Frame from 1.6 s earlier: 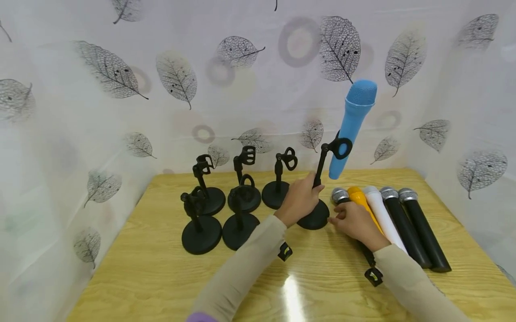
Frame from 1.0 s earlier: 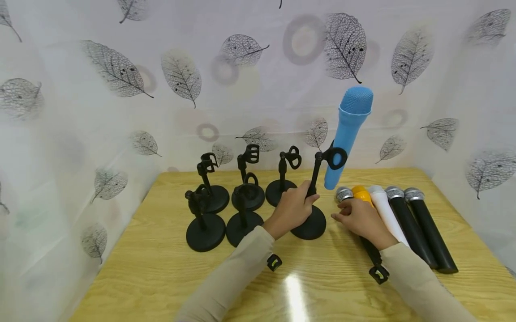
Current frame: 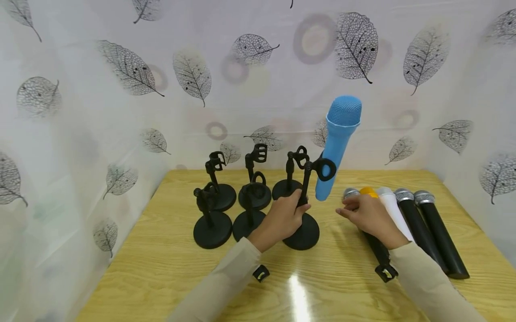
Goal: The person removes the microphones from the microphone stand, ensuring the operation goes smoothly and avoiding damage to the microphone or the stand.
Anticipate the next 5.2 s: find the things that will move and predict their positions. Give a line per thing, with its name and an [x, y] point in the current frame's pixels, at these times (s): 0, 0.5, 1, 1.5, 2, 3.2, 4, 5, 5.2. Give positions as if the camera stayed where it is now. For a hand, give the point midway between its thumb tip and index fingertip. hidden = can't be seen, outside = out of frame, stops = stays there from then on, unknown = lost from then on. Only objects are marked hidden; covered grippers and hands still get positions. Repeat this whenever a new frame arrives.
blue microphone: [335, 148] [334, 148] [334, 148] [333, 148] [332, 148] [335, 140] [343, 129] [386, 99] [398, 94]
left hand: [309, 205] [308, 187] [311, 163] [314, 166] stops
right hand: [339, 207] [342, 187] [338, 160] [331, 152] [329, 152] [330, 150] [335, 147] [367, 116] [377, 112]

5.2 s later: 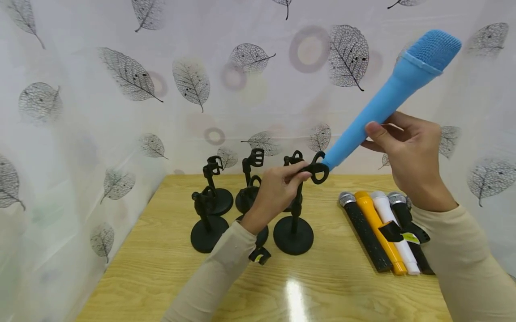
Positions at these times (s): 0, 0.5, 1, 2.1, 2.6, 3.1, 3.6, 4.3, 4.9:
blue microphone: [387, 100] [386, 112] [360, 149] [340, 215] [339, 224] [340, 229] [340, 229] [337, 226] [337, 226]
left hand: [311, 170] [308, 168] [302, 166] [282, 186] [284, 211] [287, 217] [288, 214] [295, 211] [296, 213]
right hand: [367, 116] [372, 125] [357, 156] [337, 214] [340, 225] [340, 226] [341, 225] [315, 202] [290, 204]

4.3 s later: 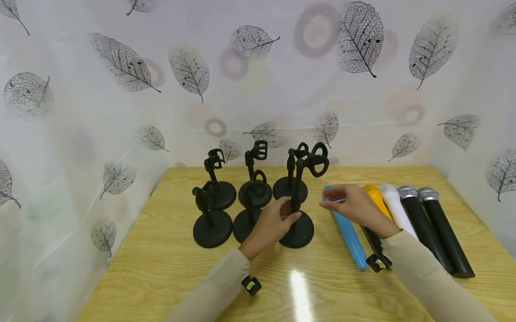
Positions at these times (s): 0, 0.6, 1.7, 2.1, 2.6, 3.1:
right hand: [322, 198] [295, 201] stops

